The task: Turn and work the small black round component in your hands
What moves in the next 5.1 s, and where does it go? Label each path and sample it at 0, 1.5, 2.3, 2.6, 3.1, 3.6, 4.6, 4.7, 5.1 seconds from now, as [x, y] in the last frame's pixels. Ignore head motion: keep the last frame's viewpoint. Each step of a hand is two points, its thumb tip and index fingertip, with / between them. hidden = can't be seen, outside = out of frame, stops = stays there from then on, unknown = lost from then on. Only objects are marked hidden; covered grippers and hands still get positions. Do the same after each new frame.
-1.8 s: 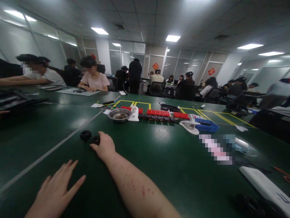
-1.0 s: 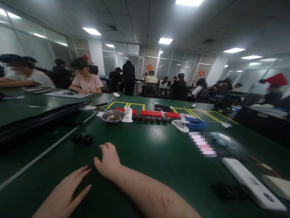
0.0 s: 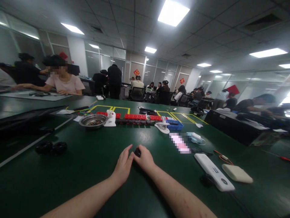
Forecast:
black caster wheel: [138, 153] [131, 150] [125, 150] [130, 150] [128, 149] [129, 150] [126, 147] stops
left hand: [132, 153]/[132, 146] [128, 142]/[129, 147] [125, 144]/[125, 153] [127, 146]/[130, 145] [125, 142]/[127, 145] [129, 145]/[128, 147] [131, 148]/[129, 143] [131, 149]/[129, 143] [128, 143]/[128, 146]
right hand: [135, 154]/[137, 151] [134, 142]/[131, 148] [129, 156]/[121, 152] [135, 142]/[131, 149] [129, 154]/[128, 144] [126, 156]/[135, 136] [132, 146]/[132, 145] [135, 144]/[132, 153] [129, 154]/[131, 145]

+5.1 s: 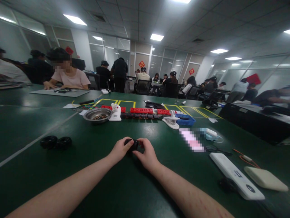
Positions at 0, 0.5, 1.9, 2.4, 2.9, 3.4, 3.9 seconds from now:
left hand: [134, 140]/[134, 143] [137, 145]/[134, 138] [138, 148]/[134, 136] [139, 151]/[135, 143] [136, 145]/[133, 141] [139, 151]/[136, 143] [137, 146]/[135, 143]
right hand: [135, 151]/[137, 142] [143, 140]/[140, 147] [139, 143]/[136, 139] [138, 143]/[140, 150] [136, 149]/[136, 139] [139, 143]/[142, 152] [140, 141]/[138, 143]

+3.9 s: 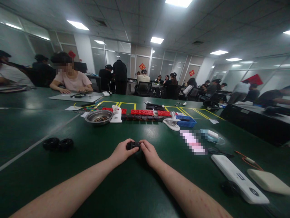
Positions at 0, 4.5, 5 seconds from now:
black caster wheel: [133, 146] [151, 192] [150, 193]
left hand: [138, 147]/[136, 144] [155, 207]/[157, 188] [155, 208]/[156, 189]

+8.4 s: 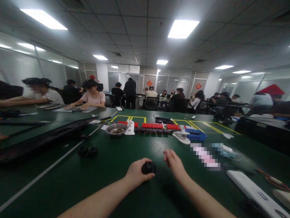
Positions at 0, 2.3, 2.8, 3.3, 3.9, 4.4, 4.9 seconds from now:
black caster wheel: [149, 168] [157, 169] [158, 171] [161, 166] [159, 166] [157, 164] [155, 163]
right hand: [168, 152]/[164, 156] [156, 165]/[156, 164] [157, 166]/[157, 166] [162, 161]/[161, 162] [164, 161]/[163, 162] [166, 160]/[162, 165] [161, 169]/[159, 159]

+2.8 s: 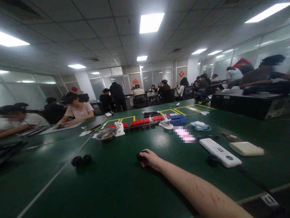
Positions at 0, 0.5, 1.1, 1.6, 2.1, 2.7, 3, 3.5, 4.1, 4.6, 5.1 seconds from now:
black caster wheel: [142, 156] [144, 152] [143, 153] [141, 152] stops
right hand: [140, 153]/[141, 153] [144, 148]/[145, 150] [145, 147]/[146, 149] [147, 146]/[146, 151] [144, 154]/[142, 147] [144, 153]/[145, 152] [145, 151]/[145, 146] [144, 153]/[144, 148] [145, 150]/[147, 154] [146, 147]/[148, 154] [144, 152]/[144, 149]

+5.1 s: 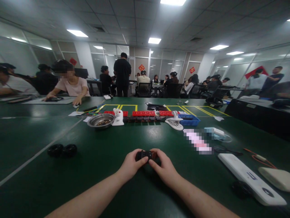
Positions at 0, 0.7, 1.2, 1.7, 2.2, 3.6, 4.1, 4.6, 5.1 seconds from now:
left hand: [148, 157]/[146, 154] [148, 156]/[146, 155] [149, 161]/[147, 149] [148, 157]/[147, 158] [150, 165]/[149, 154] [147, 156]/[147, 156] [150, 164]/[148, 153] [147, 157]/[146, 153] [150, 163]/[148, 153]
right hand: [150, 159]/[150, 153] [150, 159]/[150, 155] [154, 154]/[154, 165] [150, 159]/[149, 161] [153, 154]/[154, 165] [149, 167]/[148, 153] [152, 155]/[155, 165] [150, 160]/[149, 154] [151, 156]/[153, 164]

